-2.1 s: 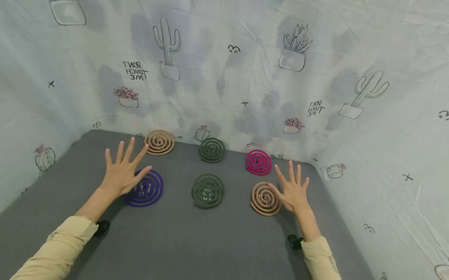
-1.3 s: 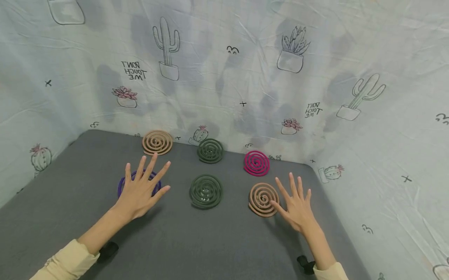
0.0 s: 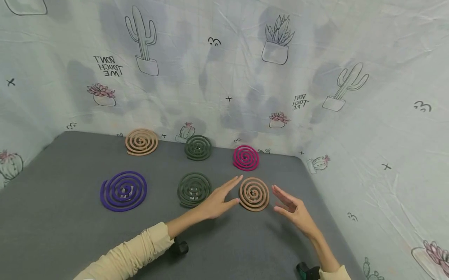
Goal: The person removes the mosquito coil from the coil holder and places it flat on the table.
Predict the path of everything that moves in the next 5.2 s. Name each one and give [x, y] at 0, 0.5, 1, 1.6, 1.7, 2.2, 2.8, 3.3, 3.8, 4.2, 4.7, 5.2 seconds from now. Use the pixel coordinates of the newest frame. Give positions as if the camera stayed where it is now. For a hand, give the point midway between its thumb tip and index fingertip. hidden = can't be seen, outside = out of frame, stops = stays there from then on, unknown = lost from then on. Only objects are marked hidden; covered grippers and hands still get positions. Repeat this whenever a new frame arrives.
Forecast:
right hand: [272, 199] [271, 193] [267, 194] stops

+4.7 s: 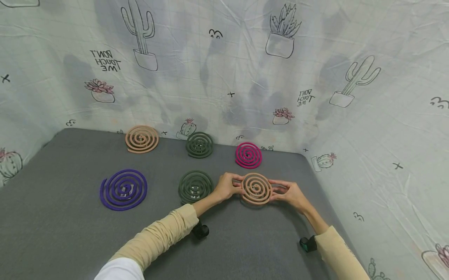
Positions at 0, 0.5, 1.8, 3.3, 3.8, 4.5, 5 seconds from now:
tan mosquito coil: [256, 189] [257, 190] [260, 203] [264, 219] stops
left hand: [243, 187] [244, 189] [247, 202] [248, 219] stops
right hand: [267, 191] [268, 192] [271, 205] [275, 219] stops

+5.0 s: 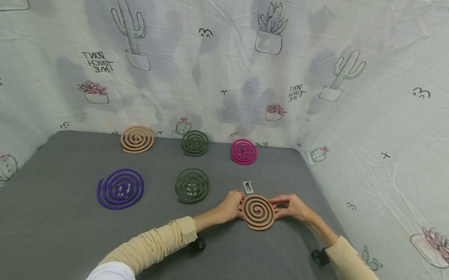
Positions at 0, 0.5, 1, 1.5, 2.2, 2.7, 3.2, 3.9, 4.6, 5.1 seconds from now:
left hand: [245, 211] [243, 212] [244, 213] [244, 211] [234, 200] [215, 187] [188, 178] [174, 179] [175, 182] [175, 183]
right hand: [269, 212] [269, 212] [268, 212] [268, 212] [260, 196] [246, 192] [226, 188] [211, 185] [206, 186] [204, 186]

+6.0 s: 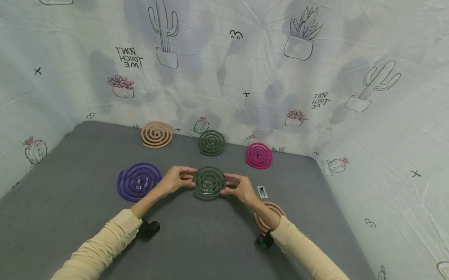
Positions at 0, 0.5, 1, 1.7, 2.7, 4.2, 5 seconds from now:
dark green mosquito coil: [209, 184] [209, 182] [209, 180] [210, 178] [210, 185] [210, 198] [208, 207]
left hand: [193, 179] [193, 178] [193, 175] [193, 176] [192, 183] [192, 199] [190, 208]
right hand: [220, 185] [220, 184] [221, 181] [222, 182] [223, 188] [223, 202] [221, 210]

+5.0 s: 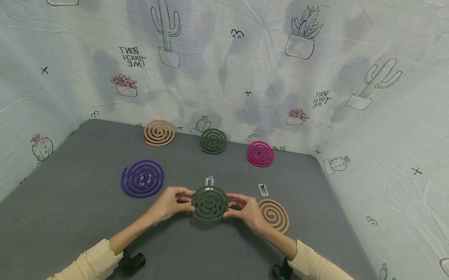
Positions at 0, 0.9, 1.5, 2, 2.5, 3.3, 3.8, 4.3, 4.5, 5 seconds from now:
dark green mosquito coil: [210, 204] [208, 212] stops
left hand: [192, 205] [190, 212] [192, 209] [192, 209] [192, 209] [193, 210] [192, 210] [192, 211] [187, 206] [142, 179]
right hand: [222, 207] [220, 214] [220, 214] [220, 214] [220, 215] [221, 214] [220, 215] [222, 215] [223, 208] [195, 191]

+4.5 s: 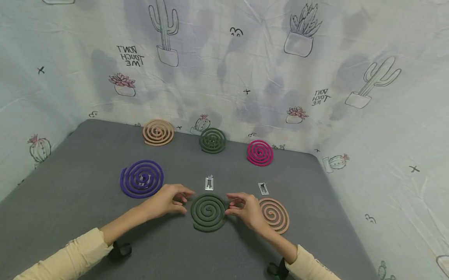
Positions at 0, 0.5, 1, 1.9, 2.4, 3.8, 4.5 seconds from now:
left hand: [187, 206] [141, 179] [120, 169] [125, 171] [126, 171] [123, 165] [124, 165]
right hand: [223, 207] [195, 190] [169, 187] [156, 184] [155, 185] [156, 179] [156, 180]

